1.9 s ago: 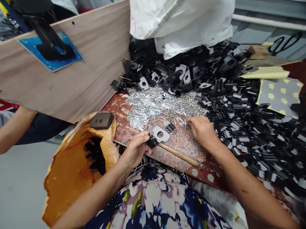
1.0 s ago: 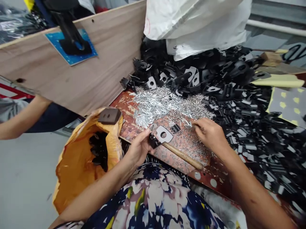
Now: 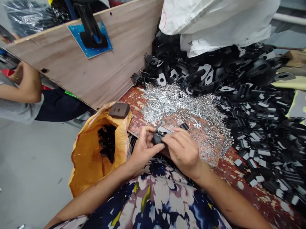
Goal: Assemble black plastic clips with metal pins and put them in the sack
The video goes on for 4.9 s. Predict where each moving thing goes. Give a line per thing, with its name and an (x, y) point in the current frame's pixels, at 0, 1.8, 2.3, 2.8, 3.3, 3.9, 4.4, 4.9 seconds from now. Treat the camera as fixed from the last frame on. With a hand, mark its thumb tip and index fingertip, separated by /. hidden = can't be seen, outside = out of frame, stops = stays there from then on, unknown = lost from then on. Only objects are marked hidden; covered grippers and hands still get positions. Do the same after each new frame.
black plastic clip plate with hole: hidden (211, 88) (170, 135) (170, 134) (182, 137) (181, 139) stops
small black plastic clip lever: (184, 127) (184, 127) (184, 127) (182, 126) (184, 140) (179, 144) (177, 144) (176, 143)
right hand: (169, 142)/(162, 141) (214, 95)/(209, 88) (174, 144)/(167, 143) (187, 129)/(180, 125) (193, 135)/(187, 133) (183, 146)/(174, 138) (215, 121)/(211, 122) (210, 122)/(208, 124)

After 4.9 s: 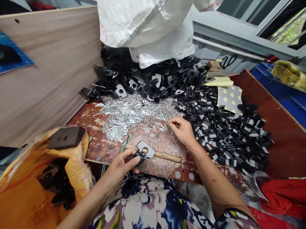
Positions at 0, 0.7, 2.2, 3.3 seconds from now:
small hammer with wooden handle: (153, 154) hidden hidden (150, 135)
black plastic clip plate with hole: (144, 151) (140, 144) (131, 147) (110, 166)
small black plastic clip lever: (141, 156) (140, 153) (127, 157) hidden
small metal spring: (168, 123) (145, 150) hidden hidden
left hand: (141, 157)/(138, 161) (144, 154)/(139, 162) (127, 147)/(130, 150) (109, 161)/(116, 160)
right hand: (169, 124)/(169, 126) (148, 152)/(146, 157) (132, 149)/(131, 153) (157, 141)/(158, 135)

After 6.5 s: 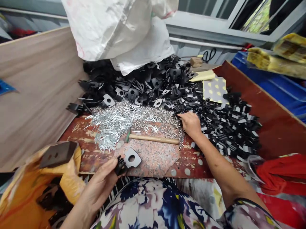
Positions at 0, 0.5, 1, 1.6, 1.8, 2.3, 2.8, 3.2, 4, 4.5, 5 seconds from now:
black plastic clip plate with hole: (130, 160) (120, 163) (136, 154) (133, 153) (130, 148) (132, 149) (128, 152) (124, 151) (120, 151) stops
small black plastic clip lever: (180, 116) (150, 151) (137, 158) (132, 158) (128, 154) (132, 158) (122, 158) (119, 158) (119, 160) (118, 160) (113, 165)
thin metal pin: hidden hidden hidden hidden hidden hidden hidden (152, 121) (118, 156) (116, 155) hidden
left hand: (120, 158)/(125, 155) (109, 162)/(114, 159) (136, 162)/(138, 163) (132, 158)/(134, 160) (129, 157)/(129, 156) (138, 162)/(134, 165) (129, 158)/(122, 167) (118, 154)/(118, 160) (115, 150)/(121, 152) (115, 151)/(120, 151) (117, 153)/(119, 155)
right hand: (182, 117)/(177, 115) (152, 152)/(145, 148) (145, 148)/(138, 148) (142, 150)/(132, 150) (151, 123)/(147, 125) (145, 156)/(146, 156) (155, 126)/(151, 129) (156, 124)/(150, 125) (128, 154)/(119, 158) (126, 155)/(118, 159) (117, 164)/(115, 164)

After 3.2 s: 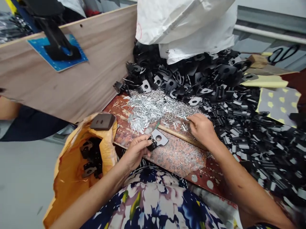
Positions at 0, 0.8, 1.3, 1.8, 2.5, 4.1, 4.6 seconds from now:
small hammer with wooden handle: (181, 136) (181, 136) (181, 136) (181, 136) (181, 136) (168, 156) (187, 136)
black plastic clip plate with hole: (157, 139) (156, 138) (156, 139) (154, 139) (145, 149) (134, 152) hidden
small black plastic clip lever: (152, 144) (153, 146) (153, 146) (148, 149) (140, 153) hidden hidden
thin metal pin: (187, 119) (153, 142) (153, 141) hidden hidden hidden hidden
left hand: (153, 141)/(150, 145) (152, 137)/(154, 140) (152, 137)/(153, 138) (152, 139)/(152, 141) (146, 156)/(140, 149) (133, 147)/(132, 156) unknown
right hand: (190, 123)/(183, 122) (163, 144)/(154, 144) (162, 144)/(154, 146) (153, 150)/(149, 149) (151, 154)/(146, 155) (169, 156)/(160, 144) (196, 114)/(189, 107)

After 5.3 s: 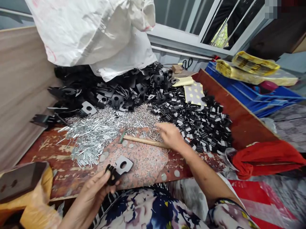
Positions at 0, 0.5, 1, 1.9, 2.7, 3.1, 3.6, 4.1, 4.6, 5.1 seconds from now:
black plastic clip plate with hole: (120, 168) (116, 173) (106, 177) (109, 167) (118, 162) (119, 159) (126, 161) (116, 158) (95, 166) (86, 170)
small black plastic clip lever: hidden (183, 117) (137, 157) (122, 168) (120, 168) (122, 165) (132, 169) (115, 165) (101, 172) (102, 174)
thin metal pin: hidden hidden hidden hidden hidden hidden hidden hidden (133, 140) (101, 170)
left hand: (114, 172)/(116, 175) (109, 173)/(114, 178) (95, 178)/(104, 176) (121, 170)/(125, 173) (119, 170)/(117, 175) (124, 169)/(122, 172) (134, 172)/(127, 184) (118, 164)/(113, 174) (100, 160)/(106, 165) (101, 162)/(106, 166)
right hand: (163, 133)/(153, 129) (185, 119)/(179, 116) (144, 152)/(131, 148) (129, 162)/(118, 163) (152, 132)/(150, 133) (152, 129)/(153, 129) (135, 183)/(135, 167) (152, 130)/(148, 131) (141, 138)/(133, 141) (108, 166)/(101, 171)

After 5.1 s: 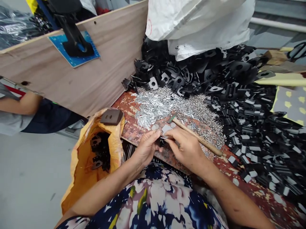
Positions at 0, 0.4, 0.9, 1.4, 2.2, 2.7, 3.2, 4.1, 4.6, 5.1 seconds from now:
small hammer with wooden handle: (195, 135) (195, 135) (189, 132) (176, 149) (172, 145) (178, 148) stops
black plastic clip plate with hole: (164, 134) (162, 133) (140, 146) (139, 150) (118, 151) hidden hidden hidden hidden hidden
black plastic clip plate with hole: hidden hidden hidden hidden hidden (182, 91) (168, 119) (159, 104) stops
black plastic clip plate with hole: hidden hidden hidden hidden hidden hidden (208, 93) (162, 89) (161, 138) (175, 139)
small black plastic clip lever: hidden hidden hidden hidden hidden hidden hidden hidden (229, 127) (176, 143)
left hand: (163, 132)/(162, 137) (162, 138)/(157, 141) (138, 143)/(142, 145) (136, 142)/(140, 150) (114, 142)/(116, 142) (127, 144)/(127, 146) (159, 143)/(161, 133) (160, 86)/(160, 96) (156, 137)/(153, 143) (176, 146)/(175, 147)
right hand: (168, 139)/(162, 139) (160, 143)/(158, 149) (189, 132)/(191, 131) (180, 157)/(172, 143) (170, 147)/(167, 143) (188, 93)/(185, 87) (211, 93)/(205, 92) (230, 123)/(222, 119) (234, 126)/(227, 123) (181, 138)/(174, 135)

